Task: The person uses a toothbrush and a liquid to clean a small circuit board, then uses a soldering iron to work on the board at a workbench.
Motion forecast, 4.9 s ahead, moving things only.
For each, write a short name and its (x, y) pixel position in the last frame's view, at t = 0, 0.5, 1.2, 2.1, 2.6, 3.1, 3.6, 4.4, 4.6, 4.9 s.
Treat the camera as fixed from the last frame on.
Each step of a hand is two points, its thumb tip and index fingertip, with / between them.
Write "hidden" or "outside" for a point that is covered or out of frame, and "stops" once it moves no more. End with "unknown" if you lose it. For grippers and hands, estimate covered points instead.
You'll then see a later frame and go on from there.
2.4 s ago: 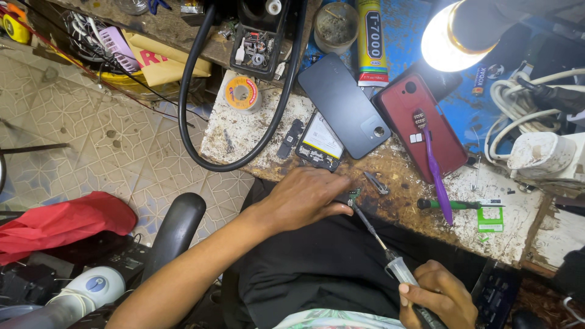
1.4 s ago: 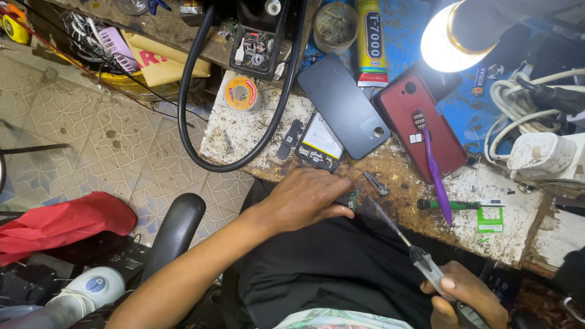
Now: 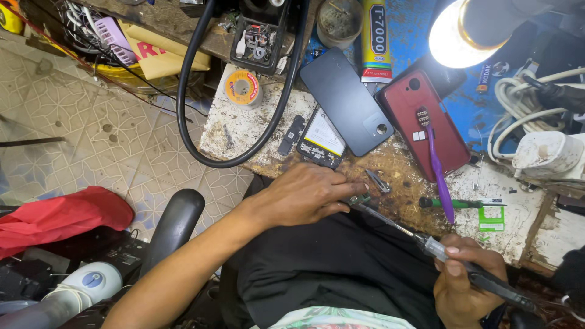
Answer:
soldering iron with grey and black handle: (437, 249) (435, 243) (427, 241) stops
right hand: (451, 262)/(455, 255) (458, 255)/(463, 250) (445, 253)/(452, 247) stops

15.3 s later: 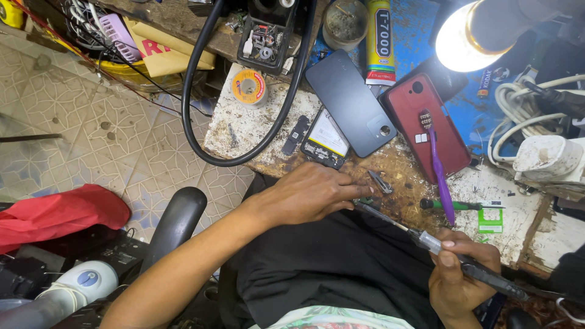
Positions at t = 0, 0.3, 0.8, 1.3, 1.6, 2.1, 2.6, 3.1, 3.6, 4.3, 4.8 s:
soldering iron with grey and black handle: (430, 242) (429, 242) (430, 243) (436, 245) (466, 247) (481, 246) (479, 245) (477, 249) (494, 244) (509, 272) (507, 271)
small green circuit board: (363, 201) (363, 201) (363, 201) (363, 202) (365, 197) (369, 198) (362, 203) (366, 204) (372, 209) (383, 236) (381, 227)
left hand: (352, 208)/(376, 191) (353, 208)/(376, 191) (352, 208)/(377, 191) (352, 209)/(376, 190) (358, 211)/(367, 188) (342, 196)/(380, 182) (344, 197)/(372, 190) (349, 199)/(367, 192) (365, 209)/(359, 205) (374, 230)/(384, 223) (372, 221)/(382, 217)
right hand: (447, 253)/(455, 249) (446, 254)/(453, 249) (447, 253)/(453, 248) (454, 255)/(463, 252) (491, 259)/(491, 258) (505, 262)/(510, 255) (502, 261)/(509, 255) (500, 264)/(505, 255) (516, 264)/(524, 249) (554, 290)/(510, 298) (545, 290)/(522, 288)

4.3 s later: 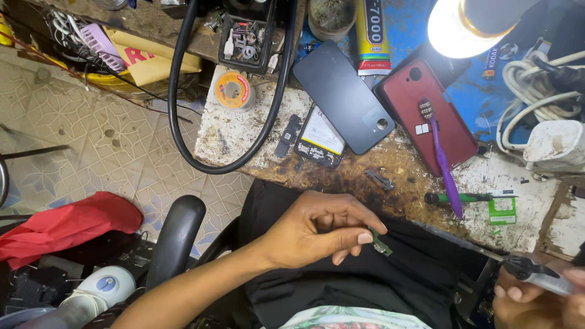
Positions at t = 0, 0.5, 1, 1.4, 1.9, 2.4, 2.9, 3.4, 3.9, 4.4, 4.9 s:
soldering iron with grey and black handle: (523, 269) (520, 268) (453, 247) (442, 236) (441, 231) (439, 232) (439, 232) (443, 233) (454, 229) (444, 232) (438, 231)
small green circuit board: (380, 245) (378, 234) (356, 202) (353, 199) (350, 198) stops
left hand: (370, 239)/(381, 230) (369, 228)/(379, 222) (358, 201)/(361, 194) (355, 199)/(358, 188) (355, 199)/(355, 192) stops
right hand: (573, 287)/(525, 295) (562, 288)/(537, 286) (473, 263)/(479, 254) (460, 254)/(464, 243) (458, 250)/(463, 238) (456, 251)/(459, 240) (454, 251)/(457, 242) (458, 254)/(462, 242) (480, 249)/(476, 235) (459, 242)/(467, 231) (450, 241)/(460, 232)

